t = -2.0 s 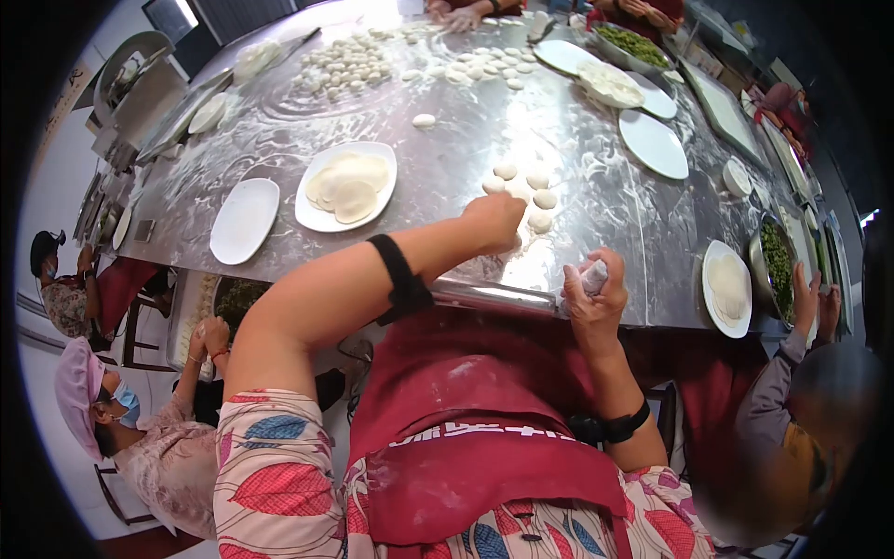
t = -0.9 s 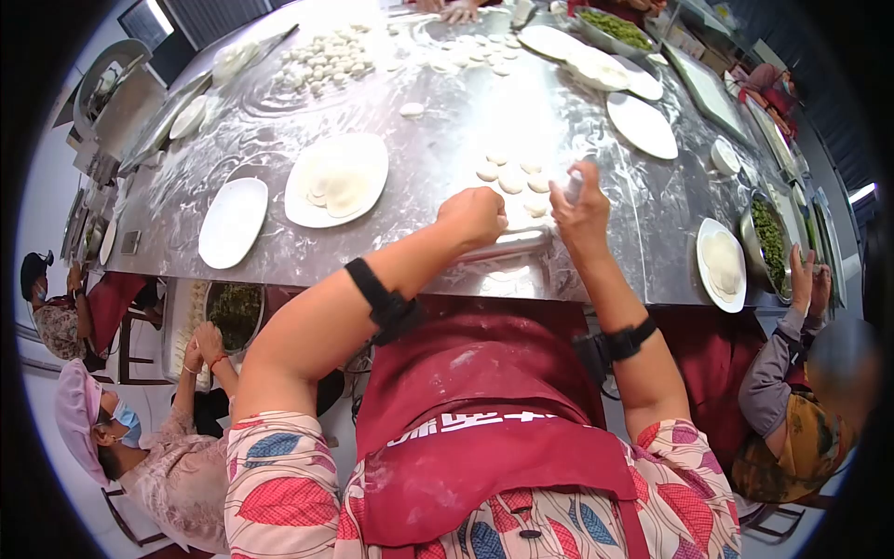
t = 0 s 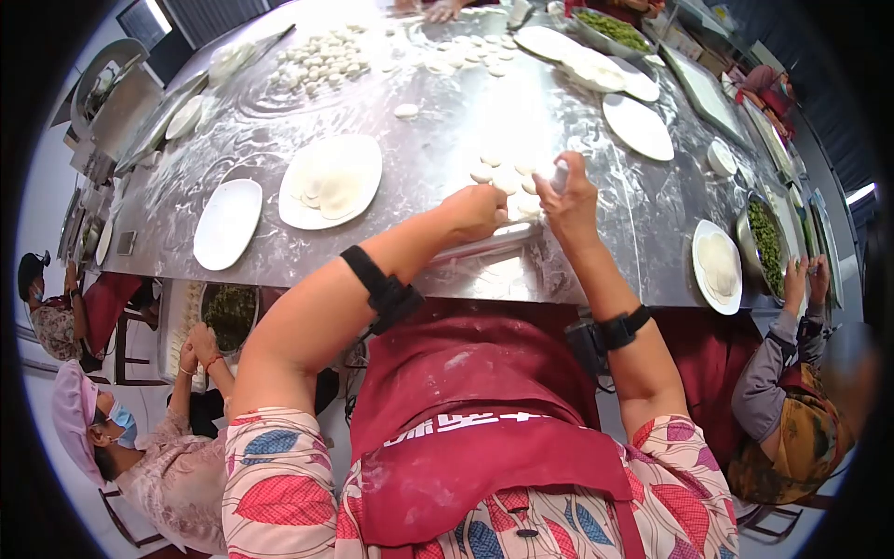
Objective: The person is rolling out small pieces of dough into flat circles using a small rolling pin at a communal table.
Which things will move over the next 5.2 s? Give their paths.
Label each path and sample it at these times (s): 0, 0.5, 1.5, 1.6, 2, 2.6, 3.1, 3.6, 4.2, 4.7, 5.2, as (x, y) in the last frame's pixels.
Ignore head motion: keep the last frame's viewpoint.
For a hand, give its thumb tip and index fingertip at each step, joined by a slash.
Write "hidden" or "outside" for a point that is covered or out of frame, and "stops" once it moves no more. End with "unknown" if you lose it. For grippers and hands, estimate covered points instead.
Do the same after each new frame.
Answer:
steel rolling pin with handle: (472, 246) (482, 251) (484, 278) (484, 286) (485, 284) (479, 282) (465, 281) (478, 282) (488, 257) (487, 281) (485, 252)
round piece of dough: (508, 228) (511, 234) (507, 248) (506, 252) (506, 250) (498, 243) (323, 168) stops
round piece of dough: (481, 173) (481, 173) (481, 173) (481, 173) (481, 173) (481, 173) (481, 173) (480, 174) (503, 236) stops
left hand: (503, 221)/(497, 219) (507, 226)/(499, 225) (501, 235)/(499, 230) (495, 239)/(496, 233) (505, 236)/(504, 232) (491, 244)/(488, 228) (332, 132)/(325, 136) (487, 175)/(470, 165) (506, 235)/(503, 230) (490, 231)/(489, 228) (500, 230)/(495, 226)
right hand: (538, 178)/(558, 162) (545, 189)/(568, 177) (560, 234)/(583, 219) (561, 249)/(585, 234) (560, 247)/(585, 232) (563, 243)/(584, 227) (562, 241)/(585, 226) (567, 248)/(581, 245) (562, 191)/(570, 205) (566, 217)/(574, 224) (550, 181)/(563, 182)

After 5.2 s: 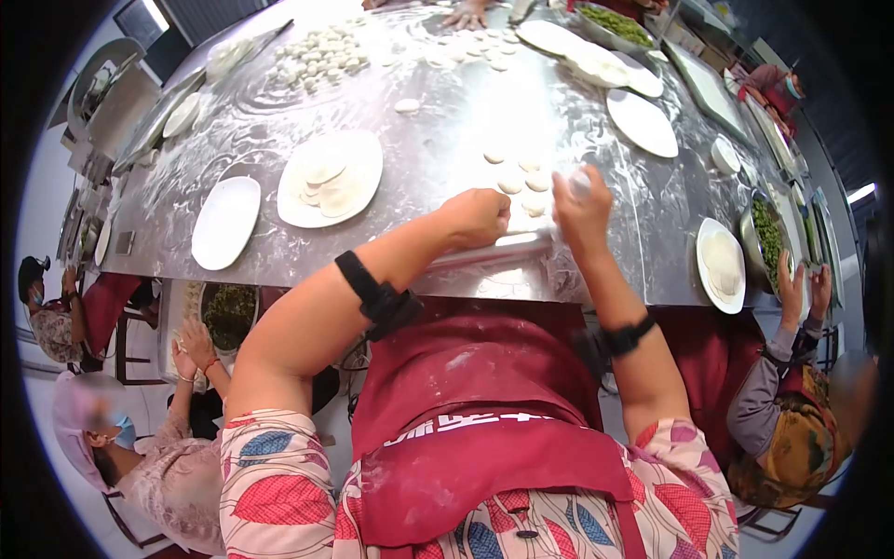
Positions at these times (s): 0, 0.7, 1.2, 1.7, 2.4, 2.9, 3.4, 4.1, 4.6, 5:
steel rolling pin with handle: (489, 250) (490, 284) (489, 262) (488, 251) (489, 267) (483, 261) (470, 280) (484, 280) (492, 286) (487, 280)
round piece of dough: (500, 236) (508, 243) (514, 243) (516, 231) (514, 241) (508, 234) (340, 179) (323, 164) hidden hidden
round piece of dough: (532, 205) (532, 205) (532, 205) (532, 205) (532, 205) (532, 205) (532, 205) (532, 205) (510, 239) (499, 244)
left hand: (504, 228)/(499, 224) (492, 233)/(492, 230) (502, 239)/(499, 236) (509, 227)/(504, 225) (509, 227)/(506, 223) (519, 237)/(507, 230) (352, 168)/(354, 157) (510, 201)/(527, 190) (517, 231)/(522, 210) (495, 235)/(491, 226)
right hand: (555, 178)/(569, 179) (569, 236)/(585, 236) (568, 204)/(585, 203) (560, 179)/(578, 180) (569, 211)/(587, 209) (564, 195)/(579, 187) (572, 234)/(588, 241) (570, 236)/(587, 242) (570, 237)/(586, 241) (568, 220)/(584, 226)

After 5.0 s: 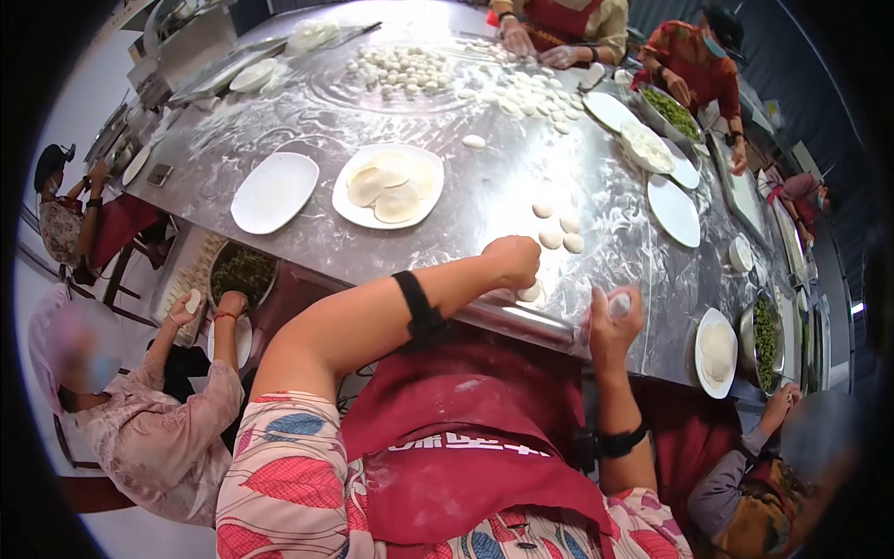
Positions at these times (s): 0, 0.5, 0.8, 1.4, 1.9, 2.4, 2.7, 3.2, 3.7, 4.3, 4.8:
steel rolling pin with handle: (514, 319) (515, 306) (515, 319) (516, 287) (517, 285) (516, 294) (516, 290) (517, 282) (513, 279) (505, 318) (497, 316)
round piece of dough: (528, 291) (529, 289) (533, 292) (536, 275) (536, 275) (541, 277) (540, 276) (536, 275) (529, 286) (515, 275) (411, 179)
left hand: (528, 281)/(526, 273) (520, 281)/(521, 279) (528, 277)/(527, 271) (534, 273)/(528, 268) (544, 274)/(533, 272) (546, 279)/(537, 273) (534, 274)/(534, 268) (536, 270)/(535, 268) (529, 262)/(531, 257) (523, 268)/(517, 255) (418, 150)/(414, 152)
right hand: (597, 283)/(609, 292) (594, 270)/(606, 279) (592, 294)/(606, 298) (591, 241)/(608, 241) (590, 235)/(604, 237) (593, 251)/(608, 249) (594, 245)/(608, 247) (589, 233)/(603, 234) (589, 231)/(604, 232) (597, 292)/(608, 302) (600, 299)/(611, 309)

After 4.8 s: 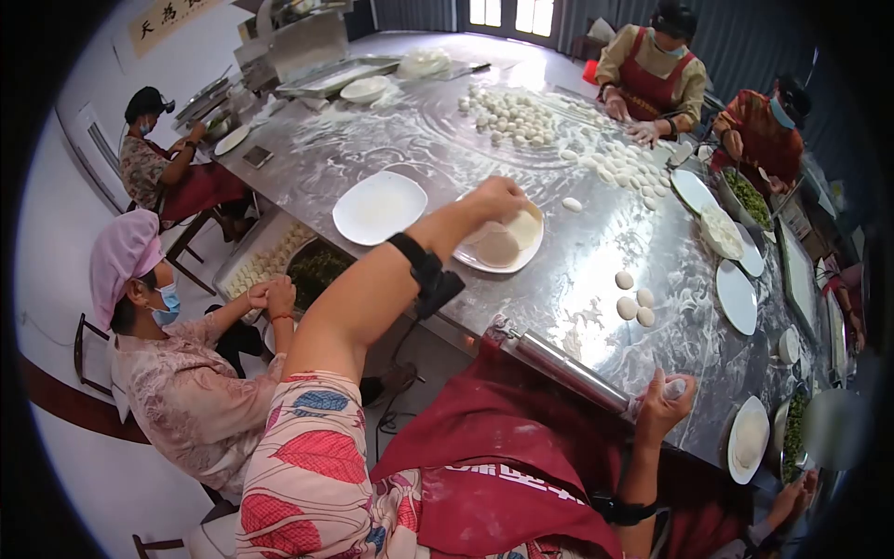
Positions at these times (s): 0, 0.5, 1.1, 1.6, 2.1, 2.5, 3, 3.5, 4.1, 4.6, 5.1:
steel rolling pin with handle: (568, 370) (574, 372) (593, 364) (595, 357) (588, 355) (585, 356) (585, 373) (596, 380) (593, 360) (588, 347) (582, 378)
round piece of dough: (627, 307) (627, 307) (613, 351) (606, 346) (605, 350) (609, 347) (601, 351) (612, 360) (616, 349) (615, 340) (603, 353)
left hand: (527, 204)/(522, 205) (607, 281)/(610, 275) (615, 354)/(614, 338) (612, 344)/(613, 338) (608, 342)/(607, 338) (607, 338)/(606, 333) (602, 337)/(591, 331) (601, 342)/(594, 340) (602, 340)/(594, 337) (608, 335)/(603, 330) (605, 343)/(602, 334)
right hand: (661, 371)/(668, 381) (658, 369)/(667, 377) (664, 344)/(676, 351) (667, 331)/(677, 340) (663, 332)/(674, 337) (661, 333)/(673, 337) (660, 351)/(673, 356) (660, 368)/(673, 373) (664, 328)/(677, 330) (660, 312)/(673, 315) (658, 372)/(667, 382)

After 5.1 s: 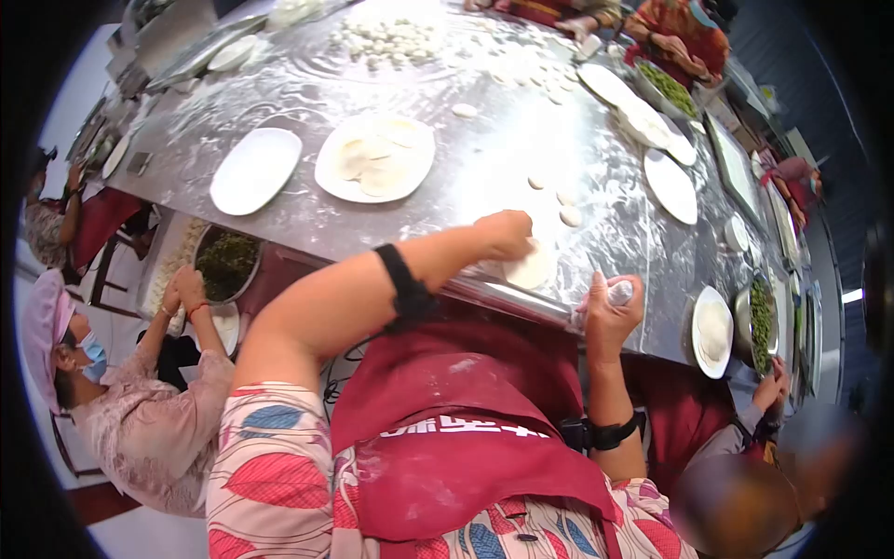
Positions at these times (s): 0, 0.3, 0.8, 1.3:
round piece of dough: (528, 266) (511, 250) (412, 148) (403, 157)
left hand: (529, 253)/(524, 244) (516, 250)/(514, 233) (446, 123)/(439, 107) (561, 242)/(572, 232)

